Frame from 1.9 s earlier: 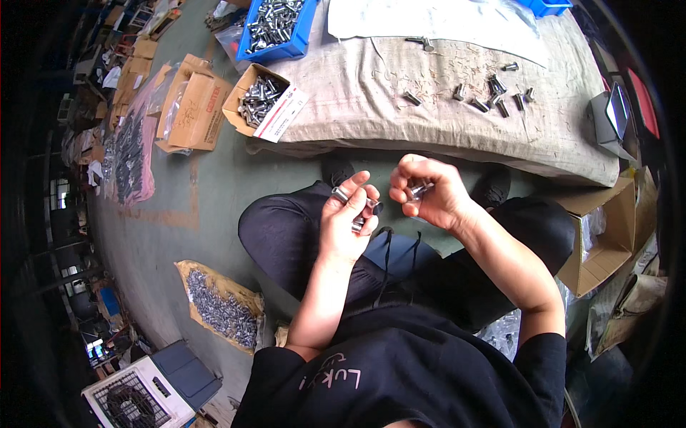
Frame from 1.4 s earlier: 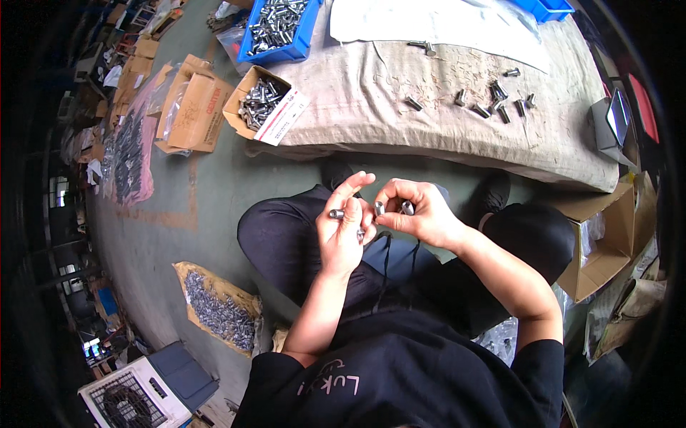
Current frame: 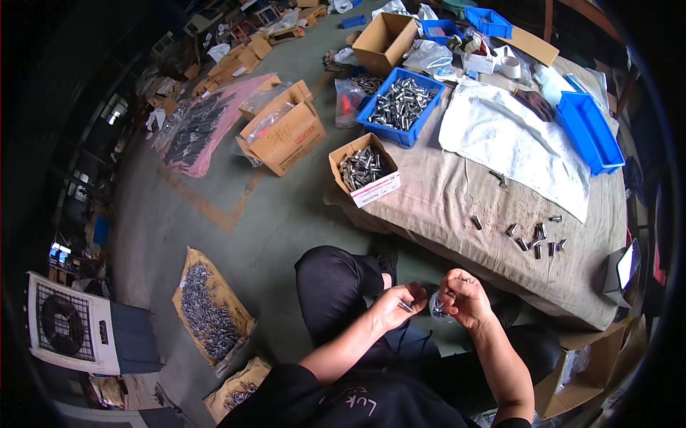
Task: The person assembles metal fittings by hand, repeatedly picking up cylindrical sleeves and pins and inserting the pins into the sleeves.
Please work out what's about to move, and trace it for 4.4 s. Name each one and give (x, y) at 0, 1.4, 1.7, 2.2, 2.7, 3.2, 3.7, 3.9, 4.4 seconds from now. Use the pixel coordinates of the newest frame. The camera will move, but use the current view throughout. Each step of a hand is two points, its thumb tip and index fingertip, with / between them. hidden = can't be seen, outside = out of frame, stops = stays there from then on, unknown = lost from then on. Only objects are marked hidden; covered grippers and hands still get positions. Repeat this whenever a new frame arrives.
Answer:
handful of metal sleeves: (405, 306) (408, 296) (417, 300) (431, 292) (426, 298) (420, 290) (415, 285) (414, 288) (412, 308)
bunch of metal fittings: (451, 296) (434, 304) (436, 306) (442, 294) hidden hidden hidden hidden hidden
left hand: (411, 294)/(418, 284) (402, 289)/(421, 255) (410, 290)/(432, 255) (420, 272)/(445, 273) (415, 276)/(437, 274) (408, 273)/(425, 270) (400, 267)/(415, 263) (402, 267)/(420, 265) (408, 281)/(429, 288)
right hand: (453, 283)/(453, 279) (416, 306)/(421, 299) (416, 306)/(422, 297) (423, 295)/(423, 294) (442, 280)/(428, 289) (427, 307)/(432, 272) (437, 295)/(440, 274) (444, 287)/(449, 278) (444, 291)/(439, 292)

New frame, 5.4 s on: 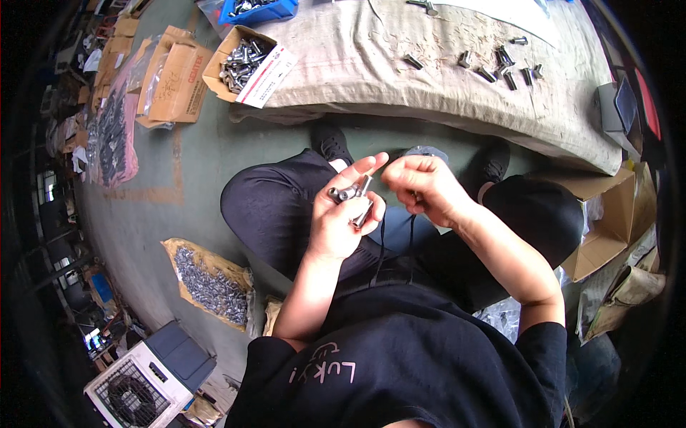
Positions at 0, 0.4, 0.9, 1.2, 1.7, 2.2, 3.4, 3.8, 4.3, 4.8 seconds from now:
bunch of metal fittings: (418, 197) (416, 203) (414, 210) (417, 210) (416, 207) (418, 204) (415, 204) (417, 212) (425, 184) (406, 182)
left hand: (364, 199)/(372, 158) (353, 188)/(363, 158) (366, 193)/(367, 172) (363, 189)/(365, 172) (370, 192)/(365, 174) (367, 188)/(363, 170) (361, 191)/(365, 165) (362, 185)/(362, 170) (349, 186)/(360, 158) (376, 195)/(351, 147)
right hand: (390, 172)/(390, 183) (387, 183)/(375, 180) (386, 181)/(390, 184) (387, 183)/(384, 178) (389, 180)/(382, 168) (391, 173)/(381, 168) (389, 190)/(387, 173) (389, 182)/(384, 186) (400, 175)/(400, 162) (384, 184)/(383, 186)

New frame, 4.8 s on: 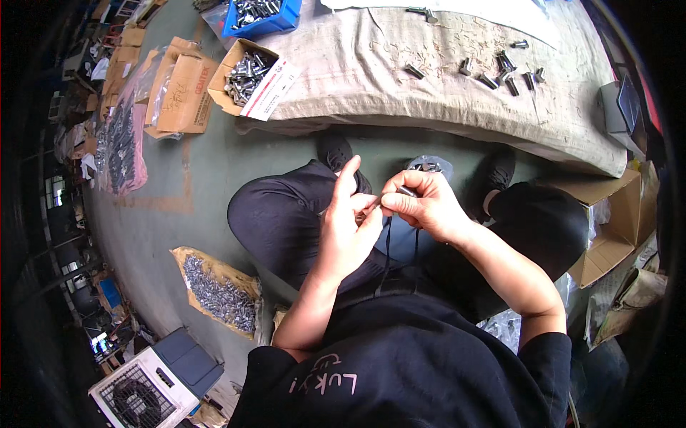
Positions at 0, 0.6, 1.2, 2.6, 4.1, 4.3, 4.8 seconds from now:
handful of metal sleeves: hidden hidden (361, 201) (364, 182) (370, 185) (370, 190) (369, 202)
bunch of metal fittings: (407, 194) (414, 185) (410, 191) (424, 179) (429, 184) (433, 194) (435, 200)
left hand: (378, 208)/(353, 159) (369, 194)/(366, 179) (354, 188)/(362, 166) (356, 174)/(368, 144) (394, 177)/(394, 158) (397, 183)/(396, 160) (360, 188)/(376, 178)
right hand: (385, 196)/(385, 198) (397, 186)/(389, 176) (379, 196)/(382, 197) (413, 148)/(407, 154) (423, 150)/(408, 154) (417, 162)/(406, 163) (424, 172)/(411, 164)

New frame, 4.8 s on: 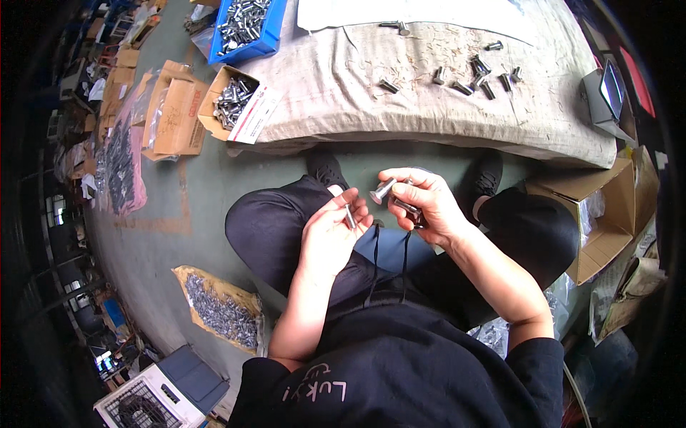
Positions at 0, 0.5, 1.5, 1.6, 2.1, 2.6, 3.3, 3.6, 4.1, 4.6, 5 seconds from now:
handful of metal sleeves: (349, 217) (353, 202) hidden hidden hidden hidden hidden hidden hidden hidden hidden
bunch of metal fittings: (411, 211) (397, 227) (403, 220) (404, 217) (411, 209) (403, 224) (401, 226) (400, 227) (398, 228) (396, 229) (396, 234)
left hand: (340, 205)/(355, 193) (342, 198)/(347, 185) (377, 212)/(365, 192) (385, 217)/(365, 195) (356, 208)/(365, 202) (353, 209)/(360, 201) (357, 214)/(338, 184) (356, 213)/(335, 182) (346, 208)/(341, 186) (349, 209)/(340, 185) (372, 223)/(355, 190)
right hand: (397, 185)/(385, 179) (381, 201)/(369, 203) (390, 191)/(379, 194) (392, 188)/(384, 190) (407, 177)/(403, 189) (386, 198)/(375, 194) (384, 206)/(374, 198) (383, 208)/(375, 199) (374, 227)/(371, 219) (372, 228)/(369, 222) (374, 225)/(361, 210)

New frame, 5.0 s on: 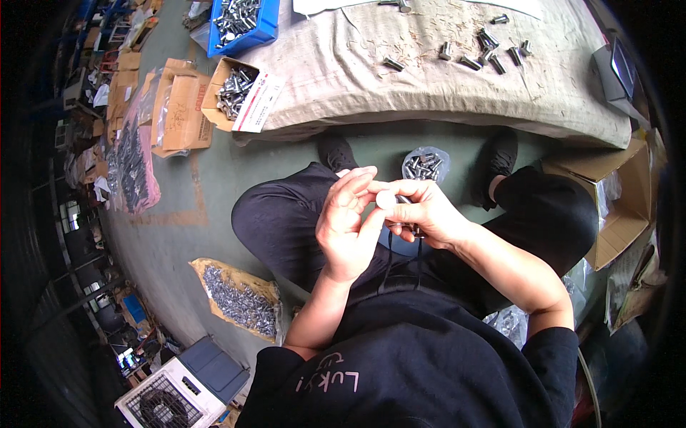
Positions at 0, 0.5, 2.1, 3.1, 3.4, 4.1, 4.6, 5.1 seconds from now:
bunch of metal fittings: (408, 217) (411, 220) (425, 173) hidden hidden hidden hidden hidden
left hand: (383, 207)/(362, 173) (384, 207)/(374, 180) (415, 174)/(405, 160) (397, 70)/(398, 61) (446, 56)/(436, 47) (395, 7)/outside (405, 13)/(400, 4) (500, 24)/(497, 14)
right hand: (384, 208)/(371, 193) (386, 209)/(373, 199) (426, 163)/(423, 163) (441, 163)/(437, 154) (443, 169)/(437, 160) (432, 172)/(429, 160) (426, 173)/(424, 162) (417, 172)/(417, 164)

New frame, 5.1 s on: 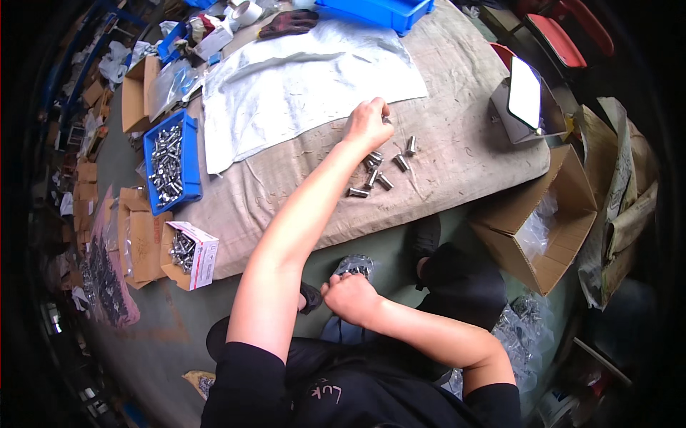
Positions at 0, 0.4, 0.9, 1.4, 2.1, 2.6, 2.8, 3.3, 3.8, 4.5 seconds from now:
flanged metal sleeve: (411, 146) (411, 146) (402, 129) hidden hidden hidden hidden hidden hidden hidden
handful of metal sleeves: hidden (402, 128) (401, 129) (403, 154) (310, 211) (296, 296) (298, 305) (296, 316) (291, 329) (272, 333)
left hand: (385, 124)/(381, 113) (406, 136)/(406, 124) (404, 139)/(409, 128) (392, 166)/(409, 160) (296, 190)/(310, 184) (272, 276)/(295, 270) (275, 289)/(294, 281) (313, 318)/(292, 301) (311, 330)/(289, 314) (289, 330)/(266, 318)
right hand: (337, 298)/(335, 290) (334, 301)/(333, 292) (331, 300)/(331, 293) (329, 303)/(328, 296) (344, 277)/(340, 266) (302, 281)/(296, 267) (305, 292)/(299, 281) (309, 321)/(297, 301) (305, 332)/(297, 321) (286, 342)/(273, 328)

